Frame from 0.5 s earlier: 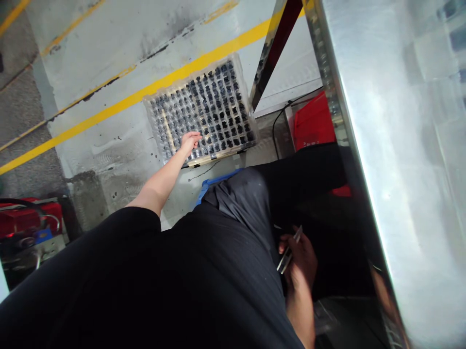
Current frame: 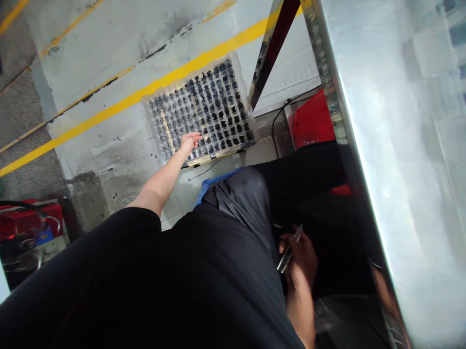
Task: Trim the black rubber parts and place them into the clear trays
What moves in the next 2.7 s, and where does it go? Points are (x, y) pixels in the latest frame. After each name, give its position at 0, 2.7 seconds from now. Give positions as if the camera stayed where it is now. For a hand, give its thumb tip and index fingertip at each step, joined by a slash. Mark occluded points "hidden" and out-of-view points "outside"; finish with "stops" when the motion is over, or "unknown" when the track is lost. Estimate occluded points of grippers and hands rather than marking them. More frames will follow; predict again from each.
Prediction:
left hand: (201, 132)/(200, 134) (213, 4)/outside

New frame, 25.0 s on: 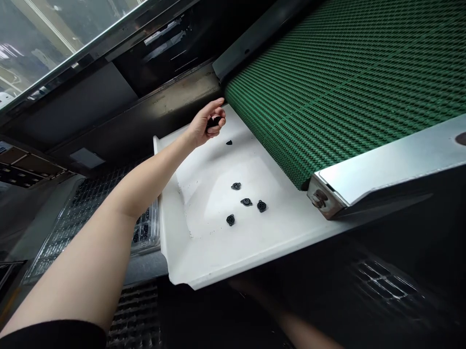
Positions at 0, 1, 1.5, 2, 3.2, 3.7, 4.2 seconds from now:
handful of black rubber parts: (213, 122) (105, 237) (23, 325) outside hidden hidden outside
left hand: (226, 98)/(220, 117) (223, 118)/(218, 124) outside/(22, 297) outside outside outside outside

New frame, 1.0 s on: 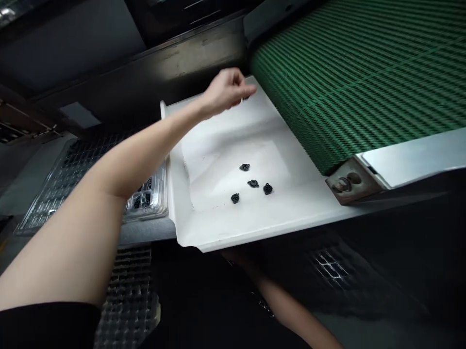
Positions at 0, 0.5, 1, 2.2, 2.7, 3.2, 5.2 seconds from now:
handful of black rubber parts: (106, 201) (23, 272) (135, 343) hidden hidden (146, 323) hidden
left hand: (242, 90)/(235, 96) outside/(19, 248) (124, 327)/(132, 326) (152, 309)/(155, 312) (149, 310)/(151, 313) (143, 309)/(148, 312) (126, 311)/(134, 312)

